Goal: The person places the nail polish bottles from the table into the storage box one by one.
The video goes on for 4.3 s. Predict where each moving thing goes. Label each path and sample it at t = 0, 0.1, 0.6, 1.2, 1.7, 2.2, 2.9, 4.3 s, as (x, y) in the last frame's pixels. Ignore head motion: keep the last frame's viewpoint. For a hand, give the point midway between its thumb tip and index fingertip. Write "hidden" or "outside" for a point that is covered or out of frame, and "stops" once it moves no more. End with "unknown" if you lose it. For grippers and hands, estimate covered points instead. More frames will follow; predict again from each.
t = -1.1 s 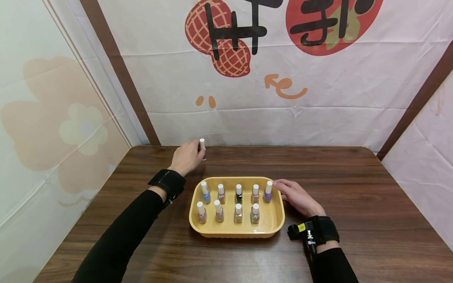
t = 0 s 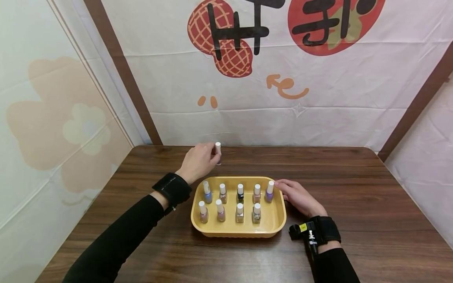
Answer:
purple nail polish bottle: (219, 153) (220, 154) (225, 158) (241, 169) (257, 184) (266, 194) (273, 201) (275, 209)
left hand: (209, 155) (211, 156) (216, 160) (232, 172) (247, 186) (257, 196) (261, 204) (262, 210)

